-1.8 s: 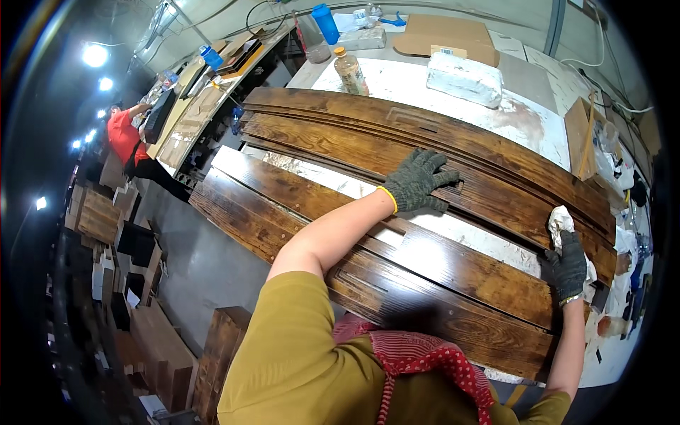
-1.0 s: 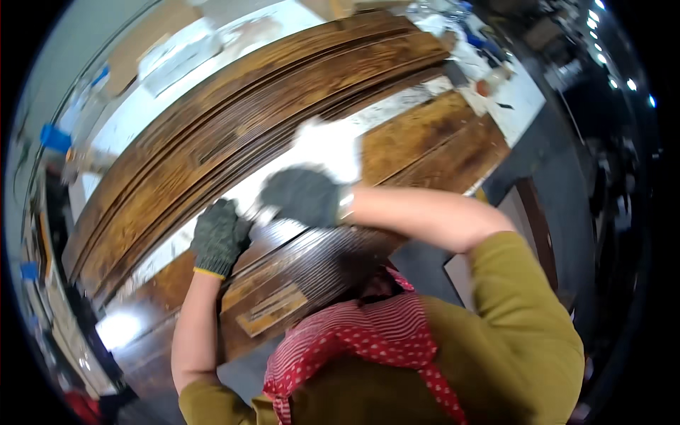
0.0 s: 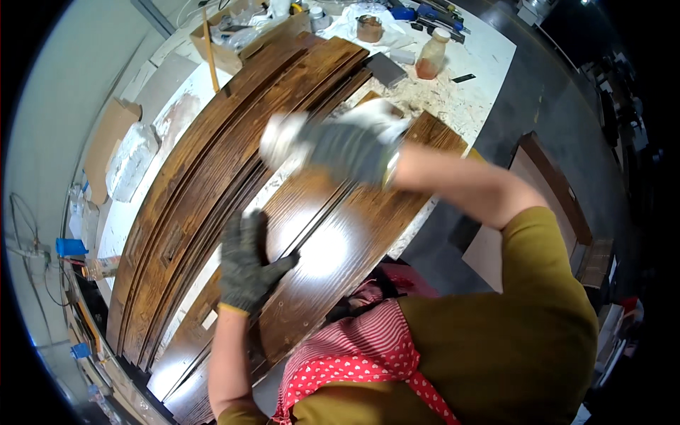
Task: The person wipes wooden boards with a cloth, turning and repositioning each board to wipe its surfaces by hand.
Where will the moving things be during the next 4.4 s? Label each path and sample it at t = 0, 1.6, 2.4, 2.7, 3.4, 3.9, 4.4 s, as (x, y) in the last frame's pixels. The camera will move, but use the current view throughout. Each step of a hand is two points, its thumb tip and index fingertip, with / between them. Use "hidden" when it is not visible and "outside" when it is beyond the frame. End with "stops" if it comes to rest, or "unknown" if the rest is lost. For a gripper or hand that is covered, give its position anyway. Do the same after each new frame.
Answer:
white stained cloth: (297, 138) (453, 145) (489, 132) (481, 139) (464, 116) stops
small plastic bottle of orange liquid: (432, 54) (432, 54) (432, 54) (430, 55) (442, 81) (443, 74) (446, 71)
left hand: (284, 259)/(248, 221) (304, 232)/(270, 198) (437, 65)/(398, 36) (445, 67)/(417, 45) (415, 90)/(436, 66) (421, 76)/(436, 62) (426, 70)/(440, 60)
right hand: (318, 137)/(311, 143) (495, 109)/(472, 99) (515, 114)/(497, 103) (496, 126)/(483, 113) (476, 99)/(457, 92) stops

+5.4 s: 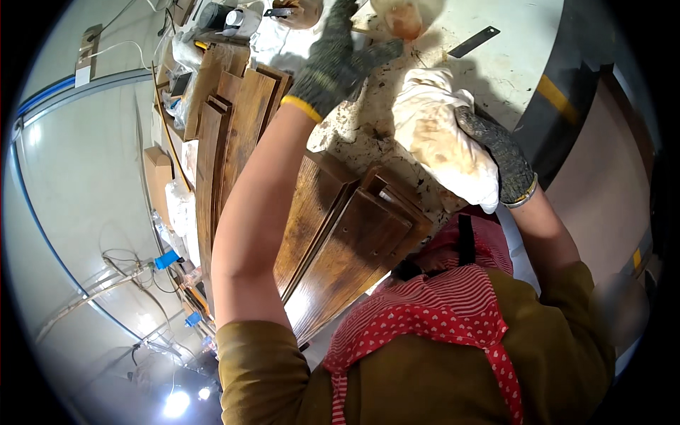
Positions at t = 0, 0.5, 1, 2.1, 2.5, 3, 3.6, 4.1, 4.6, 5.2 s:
white stained cloth: (444, 136) (340, 127) (300, 145) (372, 109) (313, 136) (277, 262) (265, 294) (246, 282) (249, 333) (244, 331)
left hand: (383, 53)/(346, 3) (333, 222)/(293, 189) (328, 204)/(284, 175) (313, 220)/(289, 189) (272, 278)/(260, 271) (276, 276)/(263, 264) (271, 308)/(257, 301) (245, 320)/(235, 317) (248, 330)/(243, 325) (250, 334)/(243, 330)
right hand: (471, 118)/(447, 105) (343, 123)/(333, 130) (313, 160)/(309, 154) (376, 91)/(360, 79) (322, 153)/(289, 114) (293, 280)/(282, 275) (280, 301)/(269, 300) (253, 286)/(241, 278) (256, 335)/(254, 335) (242, 333)/(241, 329)

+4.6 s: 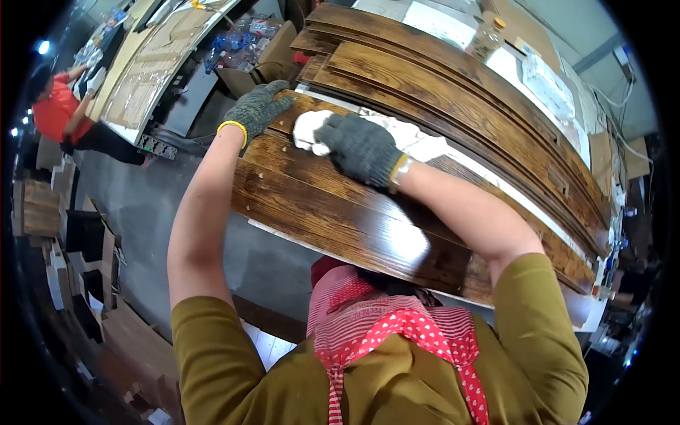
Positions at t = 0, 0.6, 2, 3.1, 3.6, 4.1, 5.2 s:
white stained cloth: (335, 127) (320, 107) (525, 183) (529, 216) (582, 250) (591, 264) (559, 240)
left hand: (286, 103)/(279, 84) (263, 109)/(274, 87) (456, 198)/(462, 166) (441, 211)/(462, 165) (453, 197)/(459, 168) (471, 223)/(488, 181) (485, 229)/(494, 187)
right hand: (340, 152)/(330, 144) (315, 99)/(314, 93) (546, 171)/(547, 161) (527, 230)/(528, 221) (594, 239)/(593, 232) (585, 258)/(586, 255) (549, 217)/(550, 214)

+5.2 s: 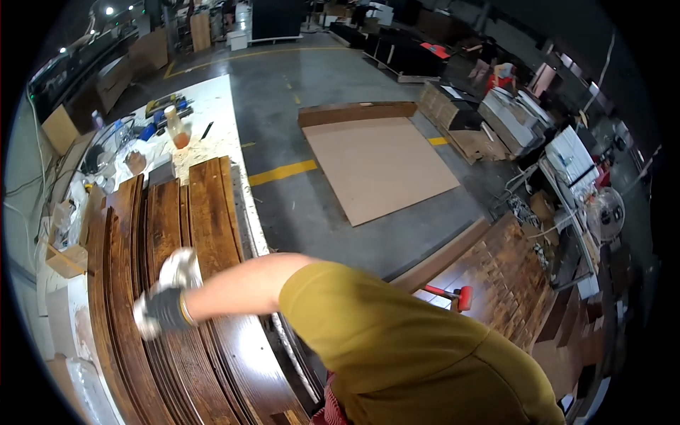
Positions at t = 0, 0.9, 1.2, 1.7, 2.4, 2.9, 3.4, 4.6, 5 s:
white stained cloth: (172, 282) outside outside hidden hidden hidden hidden (192, 402) (160, 315)
right hand: (168, 330)/(163, 324) outside outside outside unknown

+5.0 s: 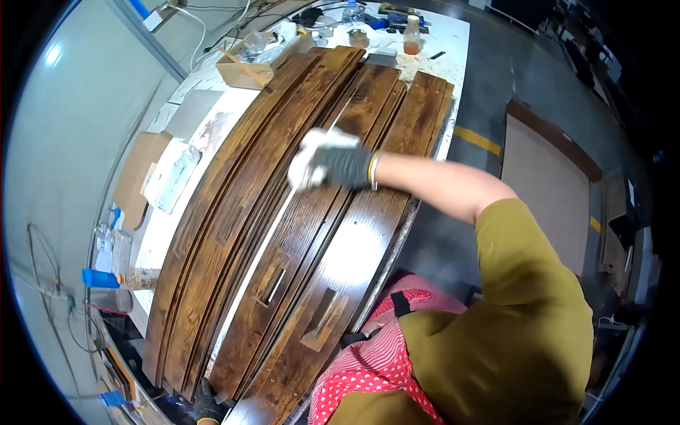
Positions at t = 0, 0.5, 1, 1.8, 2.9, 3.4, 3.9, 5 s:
white stained cloth: (313, 157) (371, 74) (385, 86) (414, 78) (409, 82) (411, 63) (381, 43) (381, 84)
long brown slotted wooden board: (272, 282) (272, 282) (272, 282) (256, 250) (275, 292) (246, 245) (240, 233) (225, 231)
left hand: (224, 396)/(203, 378) (334, 190)/(312, 163) (370, 136)/(340, 115) (362, 149)/(329, 130) (267, 272)/(258, 270) (227, 235)/(215, 227) (256, 226)/(226, 219) (362, 121)/(349, 130)
right hand: (308, 159)/(310, 158) (357, 82)/(357, 89) (378, 79)/(364, 85) (426, 79)/(413, 84) (401, 79)/(393, 75) (399, 41)/(392, 39) (375, 40)/(367, 38) (385, 85)/(372, 83)

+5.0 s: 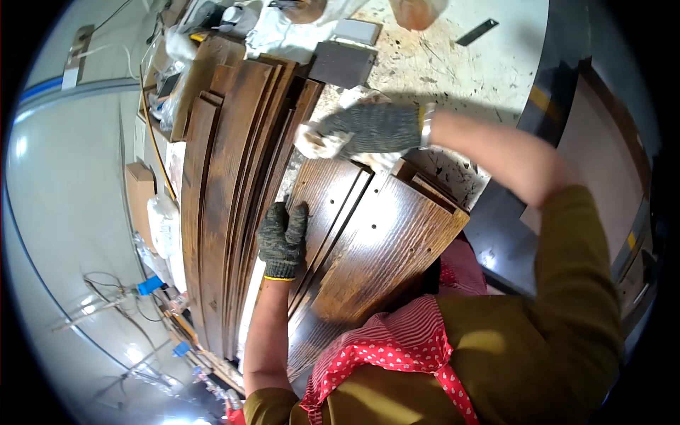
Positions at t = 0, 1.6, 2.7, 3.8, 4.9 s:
white stained cloth: (327, 140) (318, 132) (292, 198) (273, 265) (249, 366)
left hand: (303, 210)/(293, 212) (339, 227)/(289, 199) (262, 341)/(242, 333) (256, 354)/(240, 350) (246, 364)/(243, 358)
right hand: (329, 156)/(314, 134) (343, 153)/(319, 136) (281, 207)/(275, 201) (285, 269)/(269, 265) (253, 365)/(252, 366)

